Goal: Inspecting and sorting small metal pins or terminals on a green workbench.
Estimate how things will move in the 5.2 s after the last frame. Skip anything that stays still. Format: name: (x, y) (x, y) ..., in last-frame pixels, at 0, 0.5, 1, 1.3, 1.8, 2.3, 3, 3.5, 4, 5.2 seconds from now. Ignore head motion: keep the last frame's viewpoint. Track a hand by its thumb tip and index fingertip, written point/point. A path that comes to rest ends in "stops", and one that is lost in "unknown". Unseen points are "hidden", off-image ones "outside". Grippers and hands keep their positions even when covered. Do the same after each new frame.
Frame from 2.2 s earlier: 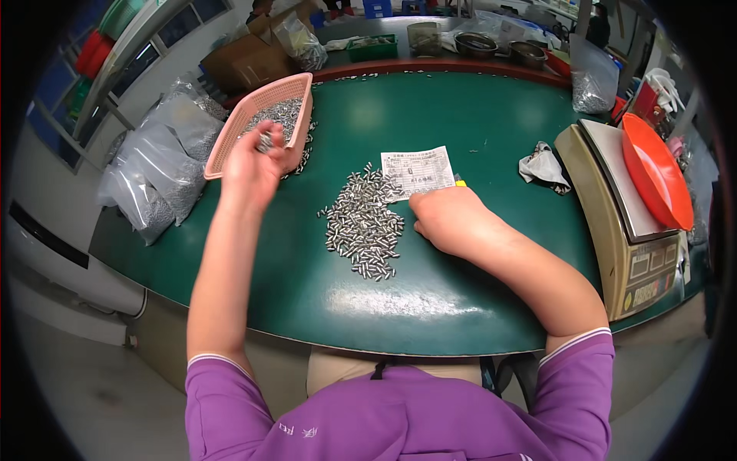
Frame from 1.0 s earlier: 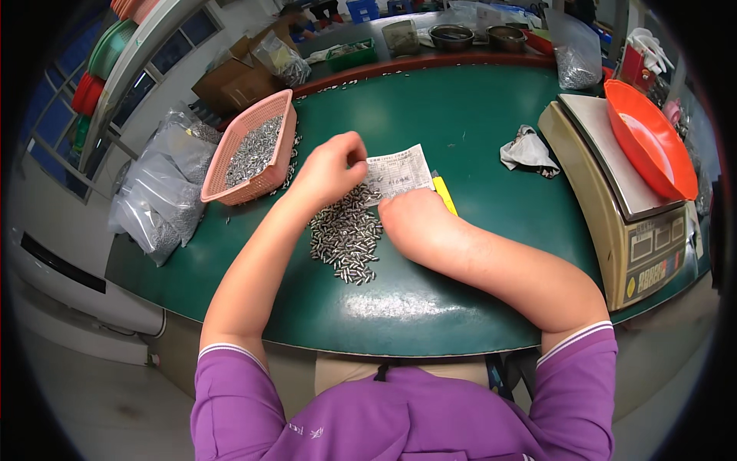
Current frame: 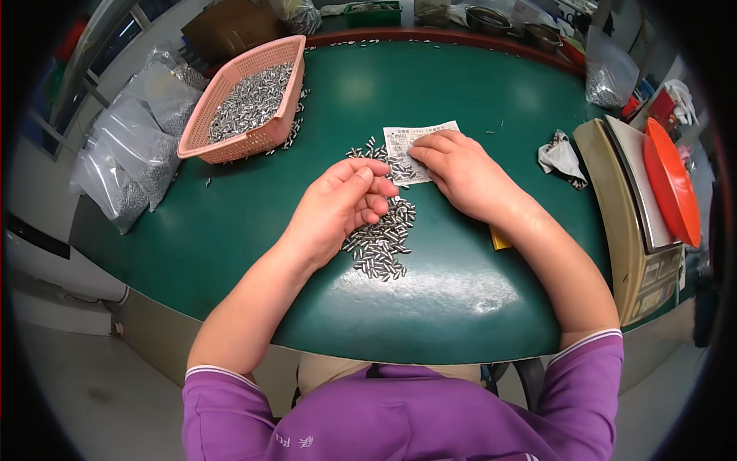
left hand: (367, 168)/(385, 169) (380, 179)/(391, 171) (383, 181)/(383, 173) (377, 174)/(380, 169) (388, 187)/(385, 173) (387, 182)/(382, 162) (388, 184)/(381, 152) (383, 181)/(379, 154) (368, 174)/(385, 171) (382, 179)/(396, 182)
right hand: (435, 168)/(419, 147) (438, 177)/(432, 168) (418, 166)/(412, 155) (407, 173)/(402, 165) (400, 190)/(398, 179) (401, 188)/(396, 178) (401, 191)/(400, 171) (413, 171)/(409, 154) (432, 182)/(427, 173) (412, 179)/(410, 169)

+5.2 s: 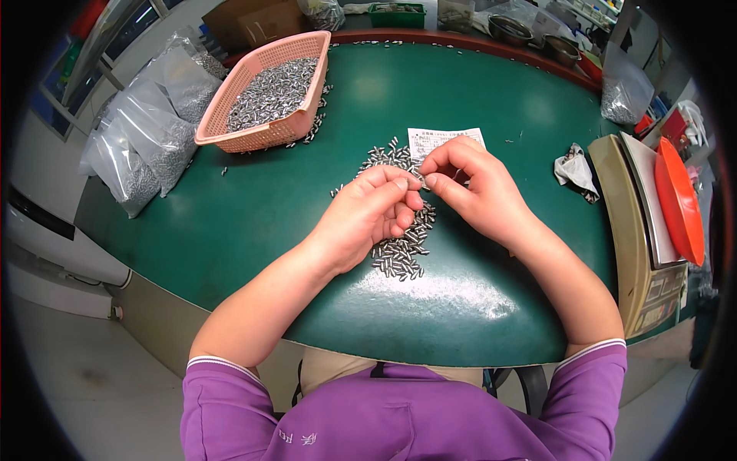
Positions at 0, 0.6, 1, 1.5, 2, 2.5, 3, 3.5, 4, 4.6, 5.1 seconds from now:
handful of small metal pins: (391, 212) (391, 213) (391, 213) (394, 209) hidden hidden hidden (393, 196) hidden hidden hidden
left hand: (404, 179)/(417, 183) (406, 182)/(413, 180) (405, 181)/(419, 183) (402, 176)/(418, 183) (406, 179)/(420, 185) (408, 183)/(420, 185) (415, 185)/(423, 192) (390, 168)/(418, 181) (403, 180)/(417, 182) stops
right hand: (433, 182)/(432, 171) (434, 181)/(432, 172) (438, 175)/(433, 163) (446, 189)/(443, 180) (448, 184)/(447, 176) (449, 183)/(450, 176) (428, 187)/(425, 181) (455, 172)/(442, 158) (441, 182)/(442, 176) (439, 197)/(436, 188) (438, 195)/(441, 186)

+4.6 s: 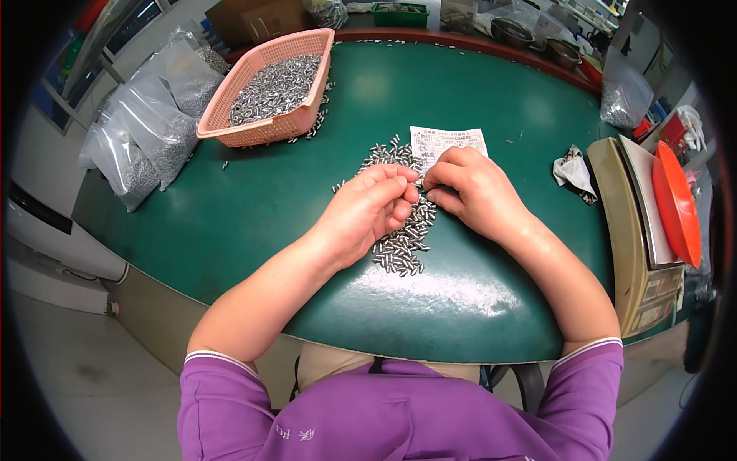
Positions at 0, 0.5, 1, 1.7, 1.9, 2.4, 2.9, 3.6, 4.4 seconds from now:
left hand: (404, 176)/(416, 176) (407, 177)/(415, 177) (409, 173)/(419, 171) (405, 163)/(414, 160) (405, 169)/(416, 165) (403, 162)/(413, 159) (429, 199)/(432, 191) (425, 202)/(431, 208) (407, 168)/(419, 170)
right hand: (440, 195)/(437, 185) (439, 193)/(442, 184) (487, 166)/(476, 147) (472, 180)/(472, 170) (468, 180)/(471, 174) (463, 185)/(468, 176) (447, 204)/(449, 192) (450, 211)/(448, 193) (476, 187)/(470, 170)

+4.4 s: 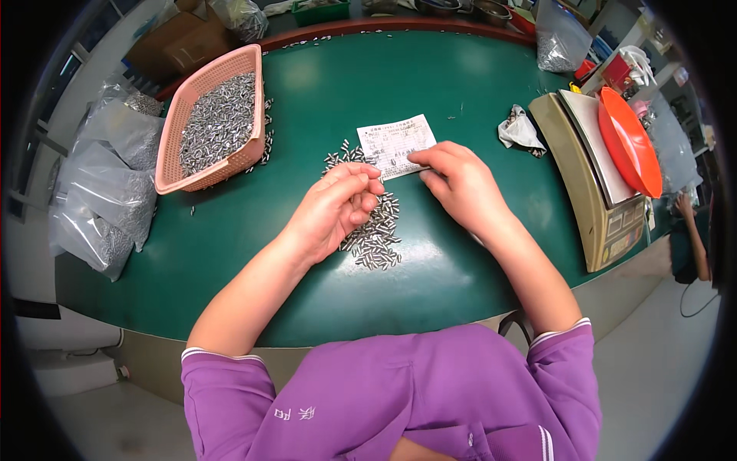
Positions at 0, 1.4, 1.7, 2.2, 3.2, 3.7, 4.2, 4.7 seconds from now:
left hand: (364, 175)/(374, 172) (366, 183)/(381, 193) (373, 186)/(382, 188) (355, 171)/(372, 180) (377, 189)/(379, 185) (347, 174)/(364, 175) (353, 174)/(365, 176) (374, 186)/(379, 182)
right hand: (429, 173)/(420, 159) (402, 185)/(398, 177) (394, 185)/(395, 175) (395, 184)/(386, 173) (388, 187)/(387, 179) (396, 175)/(381, 160) (401, 176)/(398, 169) (385, 191)/(382, 178)

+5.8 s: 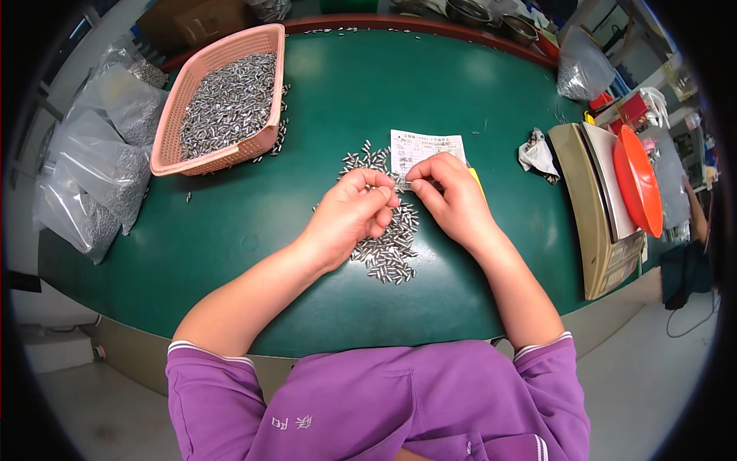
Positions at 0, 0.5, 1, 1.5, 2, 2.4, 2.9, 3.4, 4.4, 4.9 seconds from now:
left hand: (387, 189)/(391, 185) (393, 194)/(398, 191) (372, 177)/(386, 182) (381, 182)/(390, 188) (395, 191)/(401, 196) (377, 182)/(392, 187) (385, 187)/(393, 187) (388, 185)/(397, 192) (379, 179)/(390, 185) (388, 186)/(396, 195)

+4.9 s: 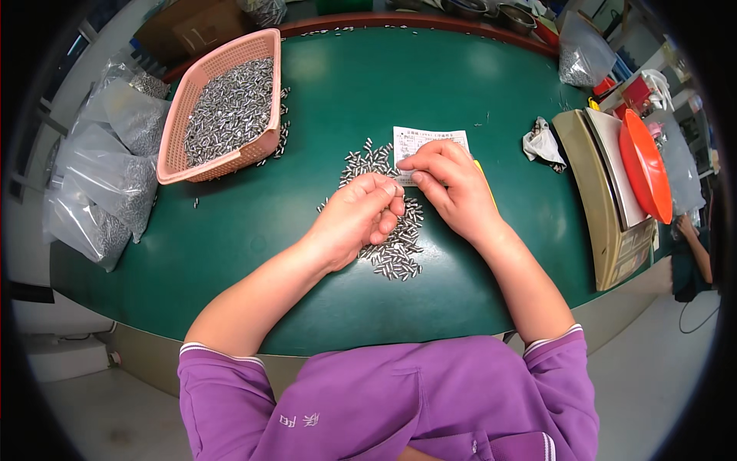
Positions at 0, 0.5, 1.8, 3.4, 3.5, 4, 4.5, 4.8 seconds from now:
right hand: (418, 180)/(410, 169) (420, 180)/(418, 171) (415, 183)/(413, 177) (426, 198)/(421, 189) (424, 193)/(419, 186) (417, 192)/(410, 184) (432, 210)/(430, 203) (426, 208)/(426, 200)

